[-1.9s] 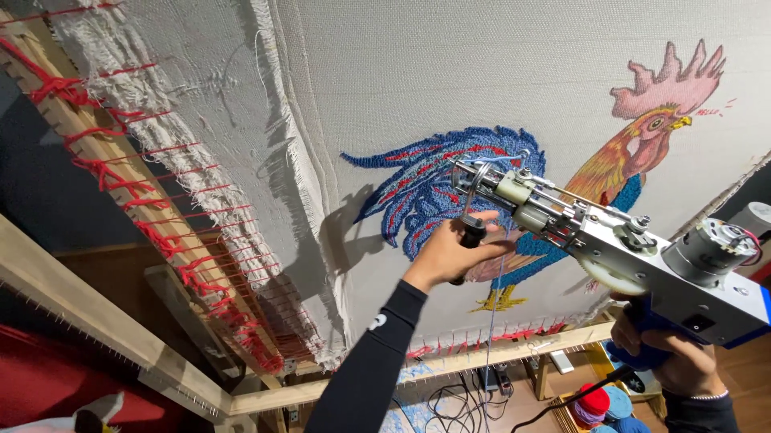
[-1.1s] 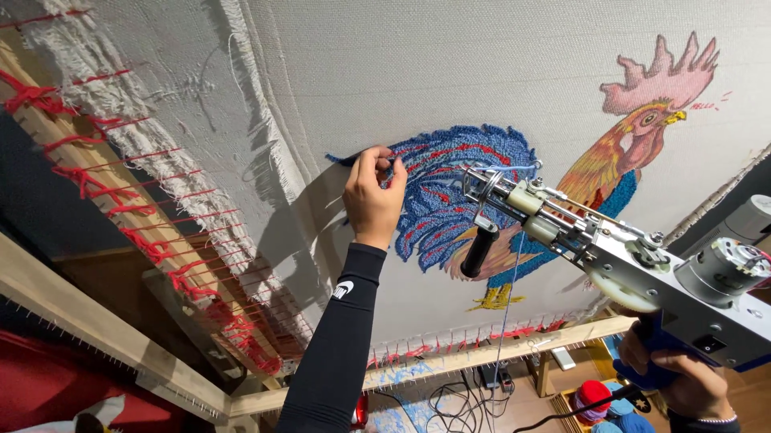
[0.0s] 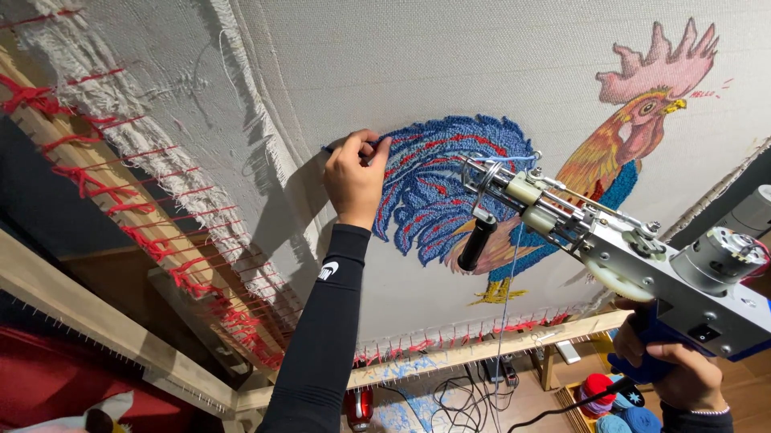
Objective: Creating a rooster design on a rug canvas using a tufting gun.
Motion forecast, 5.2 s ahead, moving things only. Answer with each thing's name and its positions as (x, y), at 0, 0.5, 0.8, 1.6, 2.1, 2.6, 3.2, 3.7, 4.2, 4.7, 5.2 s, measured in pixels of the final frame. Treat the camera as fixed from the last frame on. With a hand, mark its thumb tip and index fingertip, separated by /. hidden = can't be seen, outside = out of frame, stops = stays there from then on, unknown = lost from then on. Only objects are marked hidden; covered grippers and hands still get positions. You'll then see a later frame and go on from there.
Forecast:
silver and blue tufting gun: (624, 259) (631, 264) (631, 263) (616, 260) (611, 251) (615, 247) (601, 256) (577, 250) (566, 253) (560, 258) (538, 253)
light blue yarn strand: (506, 301) (514, 303) (514, 302) (510, 299) (491, 293) (497, 300) (485, 303) (462, 299) (454, 306) (447, 300) (437, 292)
left hand: (387, 140)/(375, 138) (394, 139)/(374, 143) (409, 130)/(390, 135) (467, 215)/(459, 198) (497, 231)/(499, 230) (505, 242)/(498, 239) (489, 241)/(492, 241) (467, 236)/(470, 238) (461, 232)/(468, 236) (461, 230)/(464, 236) (449, 225)/(456, 233)
right hand: (661, 352)/(621, 304) (667, 358)/(626, 309) (666, 357)/(627, 313) (655, 354)/(613, 307) (647, 336)/(609, 295) (665, 328)/(617, 288) (635, 337)/(593, 297) (607, 336)/(571, 304) (573, 338)/(551, 306) (554, 343)/(535, 308) (525, 338)/(511, 309)

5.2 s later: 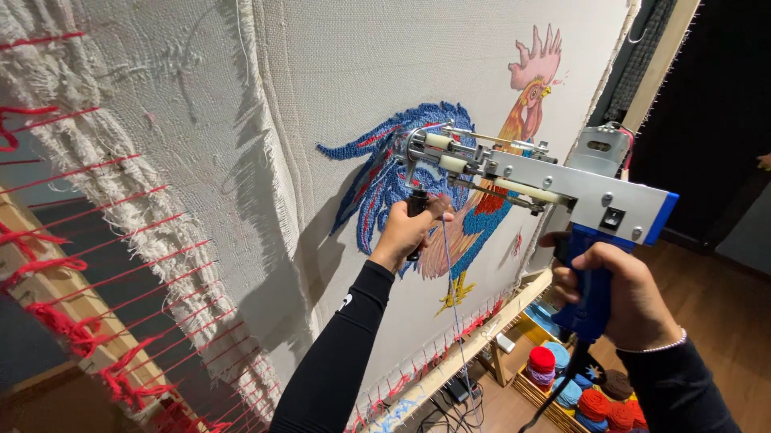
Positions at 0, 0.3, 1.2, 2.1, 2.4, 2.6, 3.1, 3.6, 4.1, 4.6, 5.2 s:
silver and blue tufting gun: (548, 184) (523, 182) (502, 184) (500, 181) (519, 189) (550, 204) (586, 211) (583, 225) (571, 218) (561, 200) (563, 184)
light blue yarn strand: (451, 277) (434, 280) (440, 248) (452, 255) (456, 258) (466, 271) (493, 278) (508, 281) (496, 283) (466, 280) (466, 278)
left hand: (445, 199)/(445, 212) (427, 192)/(428, 198) (402, 183)/(395, 194) (403, 180)/(394, 196) (422, 193)/(423, 186) (458, 204)/(453, 184) (489, 204)/(490, 202) (387, 140)/(402, 140) (444, 228)/(454, 209) (462, 203)/(468, 207) (460, 201)/(467, 206)
right hand: (582, 256)/(543, 247) (540, 256)/(509, 243) (514, 250)/(491, 244) (511, 241)/(491, 236) (538, 259)/(500, 244) (576, 278)/(534, 262) (621, 297)/(617, 315) (616, 310)/(569, 292) (607, 298)/(578, 293) (604, 275)/(559, 262) (605, 259)/(563, 252)

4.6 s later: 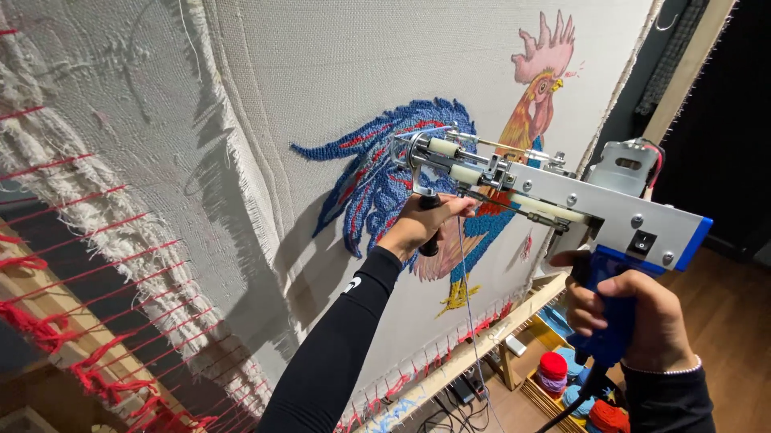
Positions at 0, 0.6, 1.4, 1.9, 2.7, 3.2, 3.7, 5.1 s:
silver and blue tufting gun: (569, 201) (571, 185) (555, 174) (504, 187) (501, 188) (506, 188) (530, 199) (406, 238)
light blue yarn strand: (465, 283) (465, 281) (459, 283) (453, 274) hidden hidden hidden (354, 332)
left hand: (463, 201)/(470, 206) (460, 199)/(468, 205) (450, 191)/(456, 200) (412, 185)/(407, 191) (396, 185)/(384, 191) (400, 183)/(387, 188) (430, 193)/(428, 191) (320, 271)/(318, 265)
right hand: (612, 285)/(564, 268) (613, 267)/(568, 258) (591, 261)/(537, 243) (502, 264)/(474, 246) (503, 264)/(488, 259) (509, 263)/(495, 258) (545, 279)/(504, 261) (439, 184)/(437, 148)

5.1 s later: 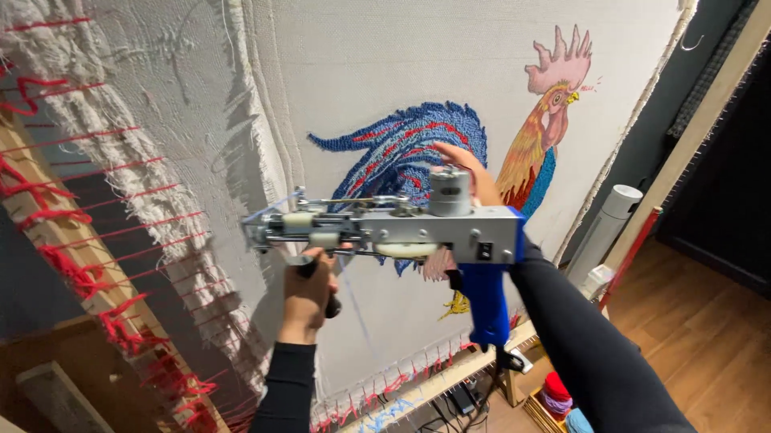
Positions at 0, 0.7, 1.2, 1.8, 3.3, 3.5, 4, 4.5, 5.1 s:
silver and blue tufting gun: (410, 232) (382, 243) (377, 258) (360, 282) (451, 224) (476, 226) (519, 228) (540, 228) (548, 232)
light blue yarn strand: (357, 315) (356, 337) (352, 352) (330, 371) (394, 335) (410, 337) (430, 333) (441, 335) (443, 335)
left hand: (329, 256)/(328, 251) (311, 277)/(311, 274) (304, 292)/(306, 295) (281, 320)/(277, 324) (369, 249)/(372, 247) (391, 249)/(396, 250) (425, 243)/(430, 252) (436, 248)/(437, 240) (449, 251)/(458, 253)
right hand: (440, 180)/(441, 148) (387, 167)/(397, 127) (387, 168)/(393, 125) (382, 169)/(389, 116) (510, 262)/(488, 274) (524, 270)/(505, 281) (559, 278)/(539, 285) (577, 280)/(556, 283) (465, 358)/(458, 344)

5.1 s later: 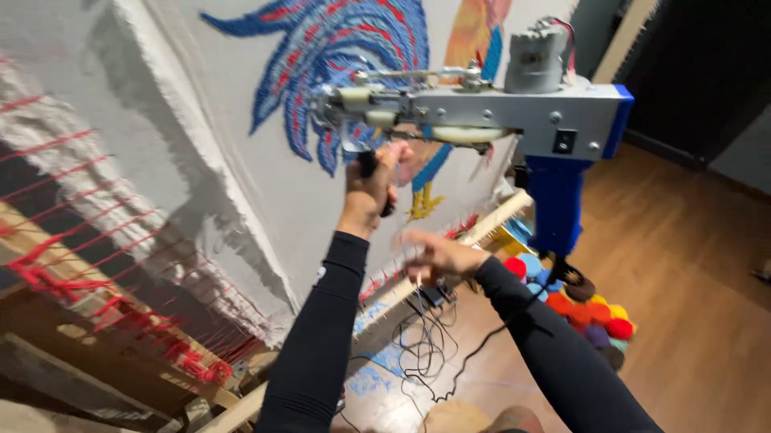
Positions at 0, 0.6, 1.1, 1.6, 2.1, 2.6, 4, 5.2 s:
silver and blue tufting gun: (488, 118) (385, 127) (368, 142) (385, 120) (440, 135) (490, 99) (468, 76) (425, 82)
light blue yarn strand: (395, 235) (417, 229) (393, 224) (341, 244) (359, 246) (381, 231) (373, 217) (351, 206)
left hand: (392, 151)/(402, 153) (324, 164)/(335, 163) (303, 177)/(315, 177) (315, 166)/(324, 162) (356, 162)/(366, 166) (386, 128)/(389, 131) (372, 108)/(377, 108) (347, 90)/(352, 87)
right hand: (420, 255)/(414, 245) (650, 189)/(652, 182) outside (496, 163)/(462, 161) (493, 181)/(462, 190) (528, 164)/(500, 171) (496, 133)/(476, 141) (438, 145)/(429, 146)

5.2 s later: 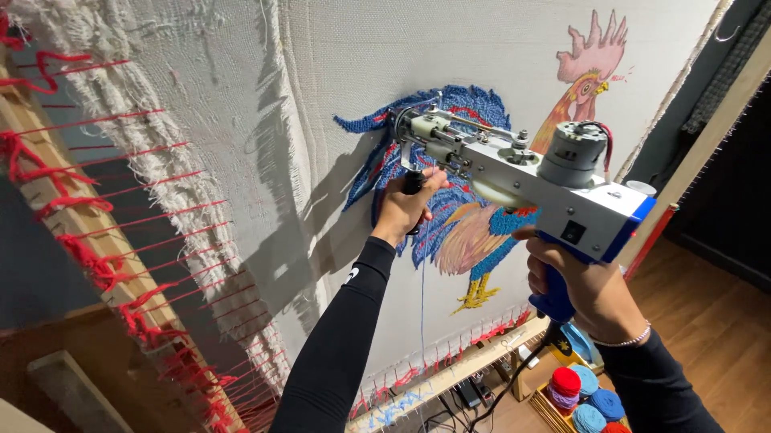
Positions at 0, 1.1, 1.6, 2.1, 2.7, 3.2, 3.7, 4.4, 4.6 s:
silver and blue tufting gun: (520, 183) (574, 199) (560, 190) (526, 183) (515, 190) (514, 194) (520, 192) (530, 185) (537, 183)
light blue yarn strand: (423, 283) (447, 301) (439, 298) (430, 286) (446, 274) (426, 285) (447, 265) (463, 250) (471, 244)
left hand: (440, 176)/(441, 173) (467, 199)/(471, 201) (460, 192)/(465, 196) (452, 176)/(454, 178) (451, 178)/(450, 177) (446, 177)/(447, 181) (449, 178)/(445, 172) (452, 175)/(449, 168) (457, 175)/(453, 169)
right hand: (533, 245)/(520, 243) (607, 264)/(576, 251) (592, 256)/(564, 242) (546, 242)/(550, 249) (549, 256)/(552, 229) (568, 255)/(558, 199) (586, 235)/(576, 194) (607, 216)/(585, 173) (605, 225)/(587, 179)

